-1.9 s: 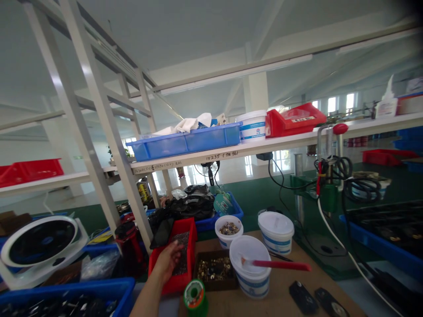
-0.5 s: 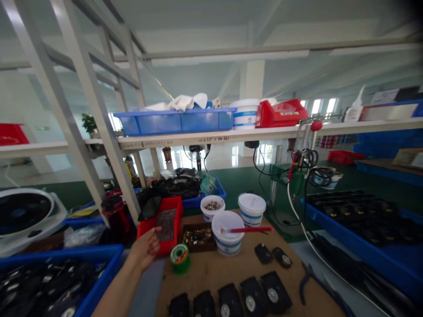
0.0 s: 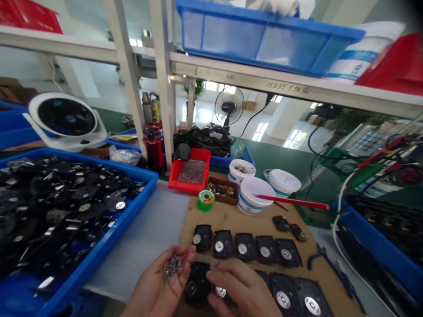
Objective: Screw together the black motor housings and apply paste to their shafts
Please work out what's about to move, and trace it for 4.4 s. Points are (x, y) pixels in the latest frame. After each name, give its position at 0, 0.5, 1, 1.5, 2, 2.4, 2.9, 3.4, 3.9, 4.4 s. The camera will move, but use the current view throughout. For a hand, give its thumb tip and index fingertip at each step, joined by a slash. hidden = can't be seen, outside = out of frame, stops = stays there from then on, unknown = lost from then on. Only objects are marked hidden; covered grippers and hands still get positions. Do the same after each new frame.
handful of small silver screws: (172, 267) (175, 278) (172, 275) (177, 251) (179, 251) (178, 251) (177, 260) (179, 251) stops
left hand: (177, 252)/(181, 250) (178, 258)/(191, 251) (180, 256)/(185, 250) (183, 236)/(190, 233) (184, 236)/(191, 234) (183, 237)/(192, 235) (184, 245)/(191, 239) (184, 236)/(193, 232) stops
right hand: (208, 289)/(201, 278) (190, 276)/(181, 275) (193, 257)/(189, 261) (204, 226)/(201, 228) (201, 227)/(199, 231) (202, 228)/(199, 229) (189, 260)/(186, 263) (210, 225)/(210, 230) (211, 228)/(210, 234) (208, 226)/(209, 233)

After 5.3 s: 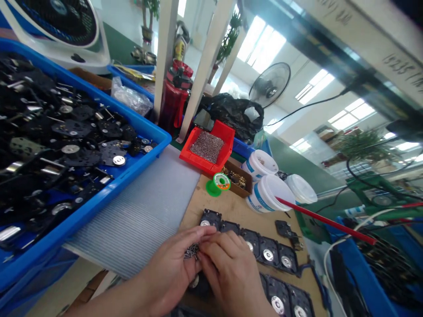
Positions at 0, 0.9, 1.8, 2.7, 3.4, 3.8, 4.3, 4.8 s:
handful of small silver screws: (192, 252) (216, 250) (217, 250) (216, 253) (219, 262) (218, 248) (220, 249) (225, 256)
left hand: (203, 233)/(213, 230) (225, 236)/(232, 235) (223, 234)/(235, 233) (223, 237)/(235, 235) (228, 246)/(239, 243) (226, 232)/(234, 232) (226, 231)/(236, 231) (231, 237)/(243, 238)
right hand: (203, 250)/(197, 250) (231, 222)/(228, 228) (230, 227)/(227, 231) (238, 251)/(229, 245) (247, 240)/(244, 244) (241, 226)/(238, 229) (238, 226)/(235, 232) (238, 250)/(231, 245)

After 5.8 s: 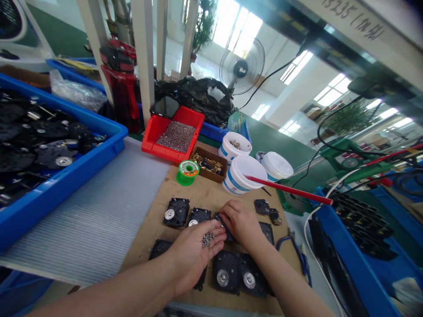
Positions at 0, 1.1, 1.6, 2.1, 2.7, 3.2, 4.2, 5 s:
handful of small silver screws: (208, 239) (209, 254) (213, 252) (210, 241) (211, 243) (212, 243) (229, 269) (237, 242)
left hand: (215, 224)/(223, 225) (224, 240)/(222, 236) (225, 236)/(231, 236) (217, 224)/(223, 224) (217, 226)/(225, 226) (218, 227)/(225, 225) (246, 251)/(243, 252) (243, 229)/(249, 229)
right hand: (222, 214)/(220, 216) (227, 245)/(216, 245) (237, 229)/(235, 237) (233, 214)/(231, 220) (233, 216)/(231, 221) (235, 222)/(228, 227) (239, 262)/(238, 269) (243, 218)/(241, 220)

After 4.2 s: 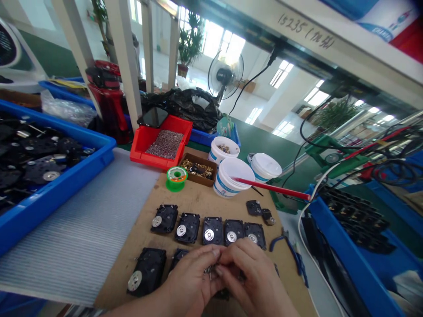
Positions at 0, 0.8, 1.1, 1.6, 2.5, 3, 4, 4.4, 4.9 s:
handful of small silver screws: (211, 272) (225, 245) (225, 244) (225, 243) (228, 257) (229, 253) (232, 246) stops
left hand: (227, 253)/(226, 254) (231, 231)/(236, 231) (229, 230)/(236, 231) (229, 228)/(237, 231) (235, 241)/(246, 249) (250, 245)/(248, 251) (235, 231)/(243, 232) (232, 229)/(240, 232) (231, 230)/(240, 232)
right hand: (225, 265)/(223, 272) (234, 221)/(232, 223) (232, 225)/(232, 228) (233, 221)/(232, 223) (233, 286)/(225, 285) (249, 243)/(249, 249) (243, 224)/(240, 233) (243, 219)/(240, 223) (232, 220)/(232, 222)

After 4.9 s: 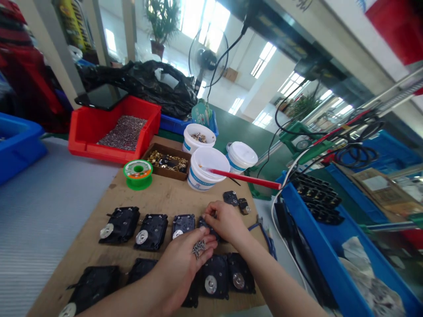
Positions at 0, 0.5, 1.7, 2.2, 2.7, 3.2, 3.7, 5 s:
handful of small silver screws: (199, 248) (200, 248) (219, 261) (223, 244) (221, 240) (234, 262) (226, 247) (216, 258)
left hand: (203, 229)/(212, 231) (204, 230)/(213, 231) (225, 244)/(234, 243) (225, 229)/(233, 227) (223, 224)/(233, 226) (238, 242)/(247, 242) (232, 231)/(240, 231) (223, 236)/(233, 237)
right hand: (207, 217)/(207, 218) (207, 217)/(207, 216) (240, 232)/(237, 237) (229, 217)/(230, 223) (231, 220)/(226, 221) (240, 253)/(235, 255) (245, 220)/(242, 224) (229, 265)/(220, 260)

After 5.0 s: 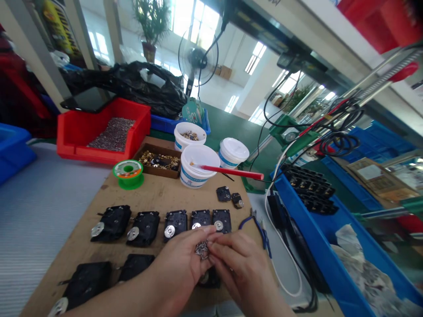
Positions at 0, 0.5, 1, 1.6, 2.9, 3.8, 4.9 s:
handful of small silver screws: (202, 249) hidden hidden (49, 253) outside (83, 251) (59, 243)
right hand: (215, 255)/(206, 251) outside (54, 293)/(41, 307) (120, 243)/(110, 250) outside (152, 240)/(149, 248) (154, 233)/(151, 208)

